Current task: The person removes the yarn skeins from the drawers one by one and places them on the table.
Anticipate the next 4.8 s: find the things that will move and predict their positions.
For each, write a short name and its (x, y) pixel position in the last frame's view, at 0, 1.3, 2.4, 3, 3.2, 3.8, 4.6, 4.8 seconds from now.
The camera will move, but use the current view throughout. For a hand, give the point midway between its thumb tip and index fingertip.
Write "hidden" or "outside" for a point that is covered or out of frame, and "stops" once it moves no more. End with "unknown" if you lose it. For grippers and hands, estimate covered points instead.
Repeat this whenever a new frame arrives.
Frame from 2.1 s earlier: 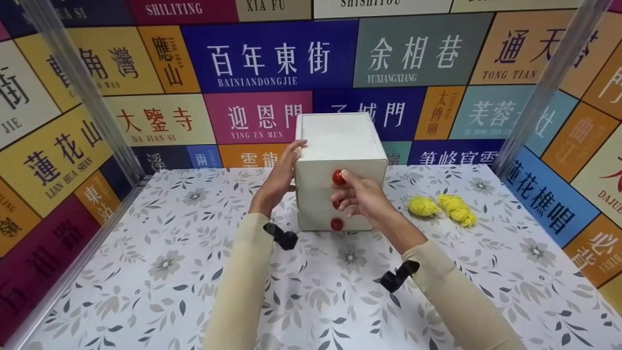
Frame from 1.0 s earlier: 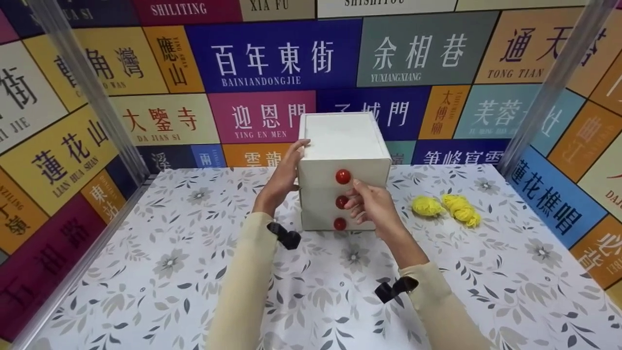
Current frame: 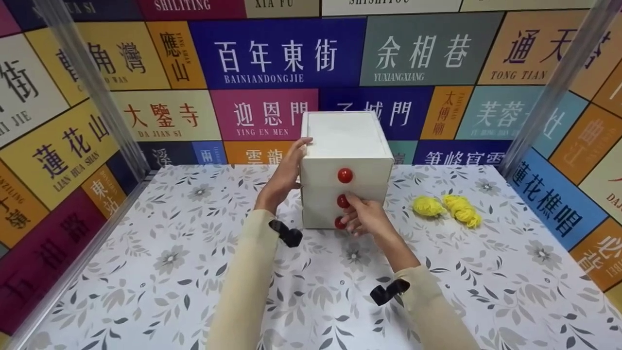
white middle drawer with red knob: (342, 198) (342, 200) (345, 205) (347, 208) (346, 211) (347, 215) (349, 222) (349, 224)
right hand: (352, 200) (347, 202) (349, 215) (350, 223) (350, 228) (352, 237) (353, 253) (354, 255)

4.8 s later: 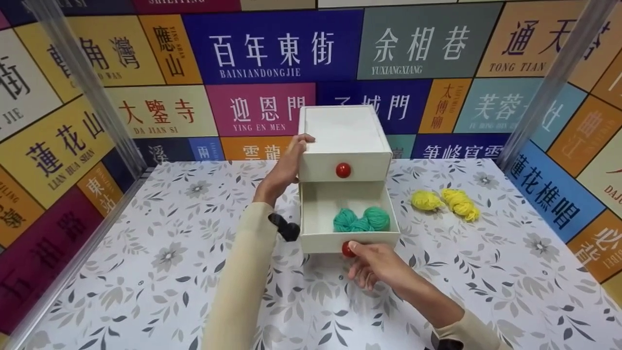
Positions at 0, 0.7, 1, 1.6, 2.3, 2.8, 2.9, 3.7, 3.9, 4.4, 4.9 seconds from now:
white middle drawer with red knob: (348, 219) (349, 226) stops
twisted green yarn skein: (350, 223) (350, 223) (350, 223) (350, 223) (350, 223) (350, 223) (350, 223) (350, 223) (344, 240) (346, 241) (353, 225)
right hand: (353, 250) (354, 265) (351, 282) (351, 278) (353, 273) (357, 276) (359, 277) (349, 233) (349, 231) (349, 235) (353, 215)

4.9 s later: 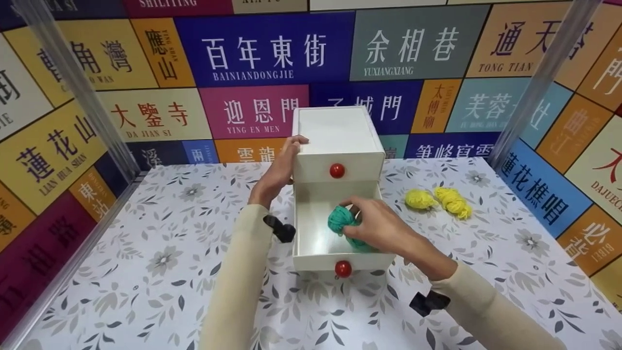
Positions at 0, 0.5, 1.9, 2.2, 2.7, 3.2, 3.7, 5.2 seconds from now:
twisted green yarn skein: (347, 224) (379, 215) (431, 216) (429, 221) (425, 226) (421, 233) stops
right hand: (348, 214) (378, 203) (433, 201) (432, 209) (432, 210) (414, 199) (390, 207) (380, 229)

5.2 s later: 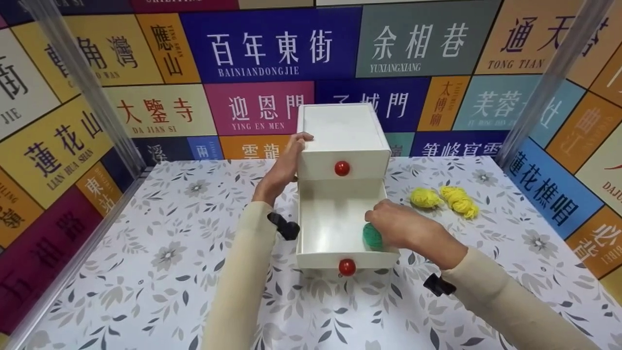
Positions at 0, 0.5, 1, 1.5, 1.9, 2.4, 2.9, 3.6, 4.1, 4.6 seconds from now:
round green yarn ball: (375, 236) (364, 233) (374, 212) (396, 206) (425, 203) (448, 209) (463, 215) (470, 231) stops
right hand: (384, 227) (367, 231) (376, 210) (398, 201) (425, 198) (449, 202) (465, 207) (473, 217) (484, 213) (473, 199)

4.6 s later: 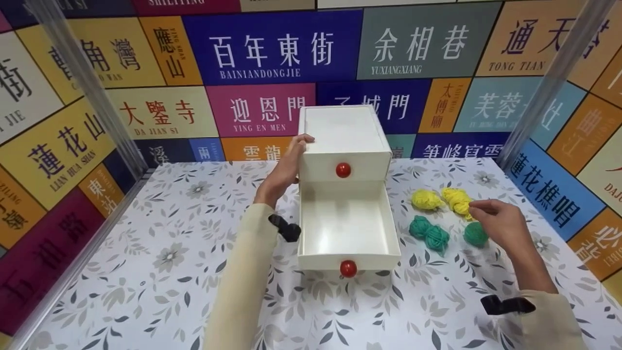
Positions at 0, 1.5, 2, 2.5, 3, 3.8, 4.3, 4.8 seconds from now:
white middle drawer with red knob: (347, 227) (347, 227) (347, 227) (347, 229) (347, 228) (348, 221) (347, 216) (345, 210)
right hand: (475, 201) (379, 272) (361, 273) (351, 267) (346, 266) (350, 250) (350, 239) (346, 224)

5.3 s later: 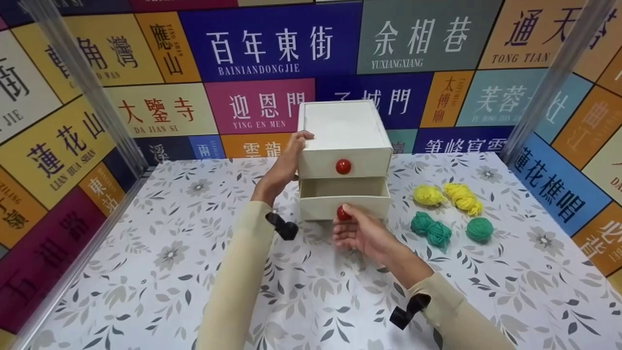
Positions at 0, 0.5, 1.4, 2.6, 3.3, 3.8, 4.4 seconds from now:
right hand: (345, 209) (345, 196) (344, 188) (352, 198) (349, 208) (343, 210) (343, 210)

